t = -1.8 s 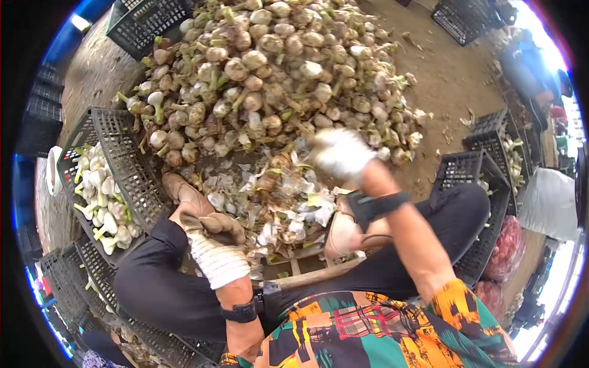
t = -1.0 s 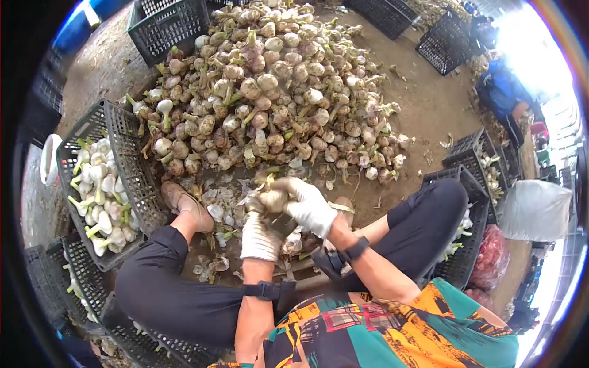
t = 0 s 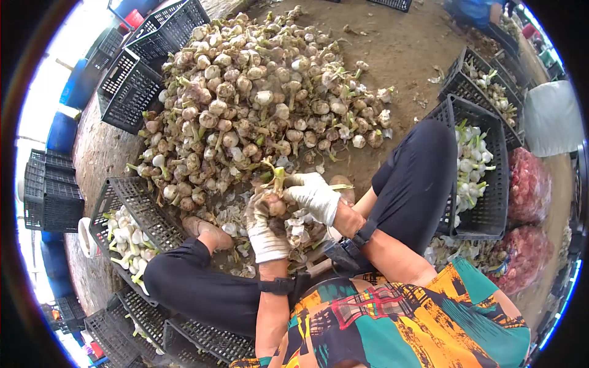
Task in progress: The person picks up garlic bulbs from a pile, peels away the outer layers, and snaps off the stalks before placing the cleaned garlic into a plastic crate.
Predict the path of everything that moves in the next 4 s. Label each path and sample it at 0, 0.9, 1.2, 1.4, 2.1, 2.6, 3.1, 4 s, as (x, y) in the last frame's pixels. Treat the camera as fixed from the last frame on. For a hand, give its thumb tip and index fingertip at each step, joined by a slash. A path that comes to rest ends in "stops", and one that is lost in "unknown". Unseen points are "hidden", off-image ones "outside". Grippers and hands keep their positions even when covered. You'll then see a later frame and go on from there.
garlic bulb with long stalk: (272, 202) (276, 196) (272, 200) (270, 199) (265, 204) (268, 202) (256, 215) (247, 224)
left hand: (256, 202)/(264, 196) (257, 195)/(267, 189) (258, 196)/(258, 194) (263, 196)/(261, 191) (264, 201)/(258, 192) (259, 198)/(257, 191) (229, 213)/(245, 202) (212, 214)/(235, 212)
right hand: (281, 192)/(277, 187) (285, 196)/(279, 186) (289, 193)/(278, 181) (282, 192)/(276, 186) (286, 204)/(278, 200) (279, 216)/(277, 209) (295, 200)/(283, 177) (276, 216)/(261, 194)

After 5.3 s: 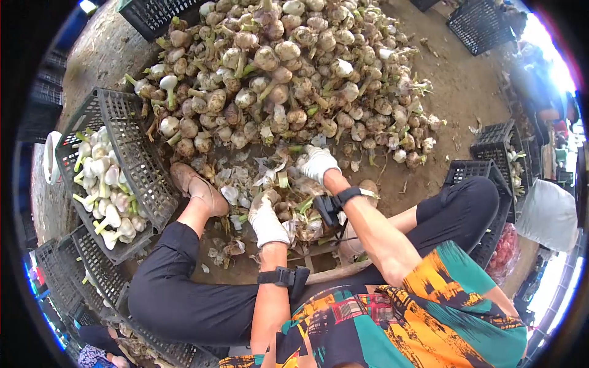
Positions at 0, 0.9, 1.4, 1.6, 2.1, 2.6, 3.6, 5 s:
garlic bulb with brownish skin: (305, 160) (340, 216) (338, 216) (330, 213) (329, 212) (323, 211) (317, 208) hidden
left hand: (270, 191)/(272, 191) (343, 221)/(329, 193) (341, 222)/(336, 201) (318, 212)/(321, 199) (319, 204)/(325, 192) (310, 199)/(311, 193) (306, 194)/(307, 188) (239, 194)/(226, 188)
right hand: (301, 163)/(305, 154) (364, 215)/(350, 206) (355, 214)/(345, 203) (345, 212)/(337, 207) (349, 223)/(339, 211) (340, 221)/(333, 215) (344, 212)/(337, 204) (438, 253)/(436, 247)

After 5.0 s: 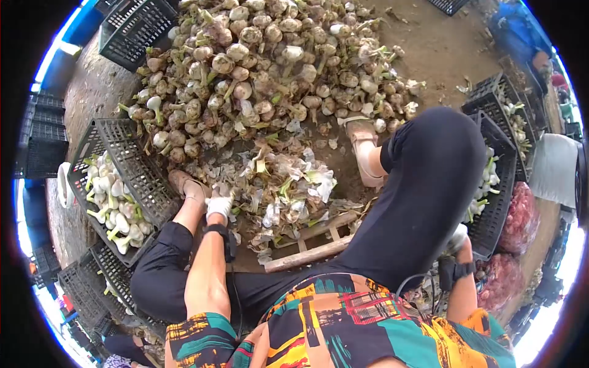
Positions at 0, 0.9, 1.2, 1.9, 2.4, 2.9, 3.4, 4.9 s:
heap of garlic peels: (281, 189) (266, 189) (268, 184) (363, 191) (443, 278) (443, 278) hidden hidden
small garlic bulb with green stalk: hidden hidden hidden hidden hidden hidden (358, 115) (328, 161)
left hand: (229, 188)/(218, 185) (300, 190)/(288, 175) (239, 171)/(228, 162) (240, 192)/(237, 177) (324, 194)/(326, 192) (269, 208)/(266, 180) (251, 153)/(263, 158) (313, 148)/(329, 152)
right hand: (433, 220)/(431, 214) (313, 180)/(308, 171) (312, 191)/(307, 180) (346, 209)/(338, 193) (398, 297)/(398, 288) (527, 181)/(528, 157) (352, 120)/(354, 116) (348, 154)/(340, 148)

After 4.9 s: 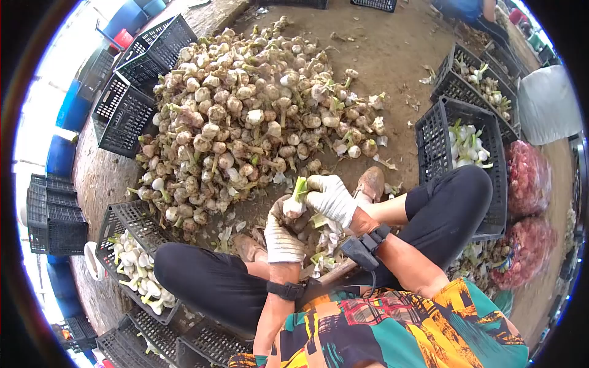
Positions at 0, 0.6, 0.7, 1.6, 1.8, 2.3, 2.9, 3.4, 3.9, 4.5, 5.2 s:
small garlic bulb with green stalk: (294, 206) (294, 195) (296, 199) (304, 197) (304, 197) (301, 203) (294, 206) (293, 206) (294, 201) hidden hidden
plump pinkish garlic bulb: (369, 147) (369, 147) (369, 147) (369, 147) (369, 147) (369, 147) (369, 147) (369, 147) (369, 147) (369, 148) (291, 198)
left hand: (277, 200)/(291, 199) (300, 206)/(283, 182) (302, 206)/(286, 185) (295, 194)/(300, 190) (303, 196)/(302, 190) (285, 191)/(290, 189) (284, 195)/(287, 193) (279, 193)/(286, 194) (275, 193)/(292, 184) (276, 195)/(280, 195) (300, 202)/(285, 186)
right hand: (309, 196)/(302, 192) (308, 194)/(302, 188) (309, 194)/(303, 190) (319, 187)/(315, 169) (316, 190)/(309, 165) (312, 190)/(307, 177) (301, 194)/(297, 192) (309, 206)/(303, 196) (298, 198)/(289, 183) (362, 146)/(367, 140) (304, 185)/(301, 184)

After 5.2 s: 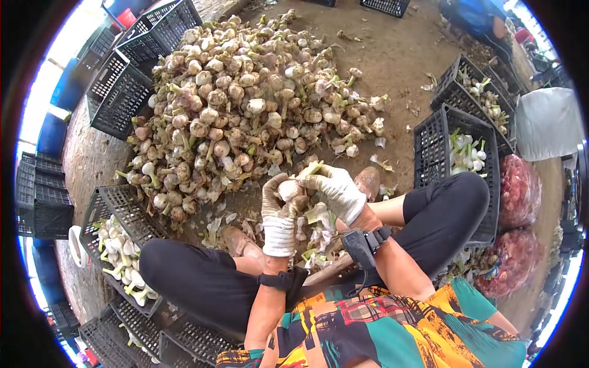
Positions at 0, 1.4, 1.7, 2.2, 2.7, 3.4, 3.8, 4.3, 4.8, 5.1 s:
plump pinkish garlic bulb: (291, 191) (291, 200) (287, 199) (285, 207) (288, 205) (284, 200) (270, 202) (294, 191) hidden hidden
left hand: (304, 195)/(287, 178) (271, 185)/(296, 196) (275, 190)/(279, 184) (272, 193)/(280, 191) (275, 191)/(282, 187) (268, 192)/(267, 186) (244, 192)/(260, 190) (263, 207)/(272, 208) (265, 193)/(273, 204) (281, 192)/(286, 198)
right hand: (307, 178)/(304, 177) (309, 194)/(299, 186) (308, 201)/(302, 196) (309, 192)/(305, 188) (300, 201)/(296, 175) (306, 196)/(302, 183) (301, 194)/(296, 166) (289, 196)/(284, 192) (317, 140)/(322, 136) (350, 149)/(357, 155)

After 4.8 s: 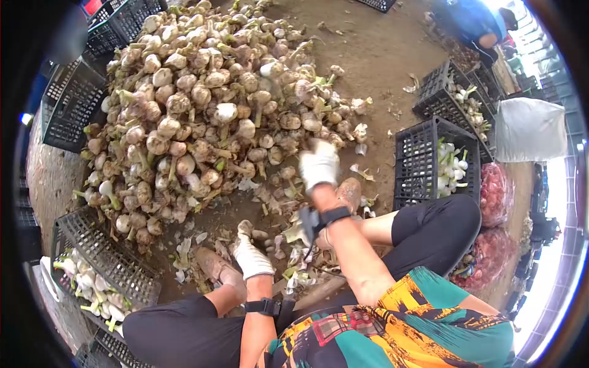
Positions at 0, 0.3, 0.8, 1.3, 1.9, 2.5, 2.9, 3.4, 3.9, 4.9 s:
whitish garlic bulb with thin stalk: (332, 163) (331, 163) (282, 232) (286, 245) (268, 234) (282, 241) (287, 238) (287, 243) (267, 236) (267, 236)
left hand: (242, 222)/(253, 234) (261, 220)/(267, 226) (288, 237)/(280, 213) (300, 253)/(284, 228) (265, 240)/(262, 227) (264, 239)/(275, 234) (273, 233)/(276, 222) (263, 231)/(285, 230) (245, 231)/(255, 228) (250, 224)/(264, 221)
right hand: (300, 156)/(304, 150) (331, 159)/(337, 165) (309, 232)/(299, 214) (312, 238)/(299, 228) (304, 237)/(292, 225) (299, 241)/(290, 232) (309, 239)/(296, 227) (314, 244)/(303, 240) (305, 226)/(298, 211) (296, 241)/(287, 220)

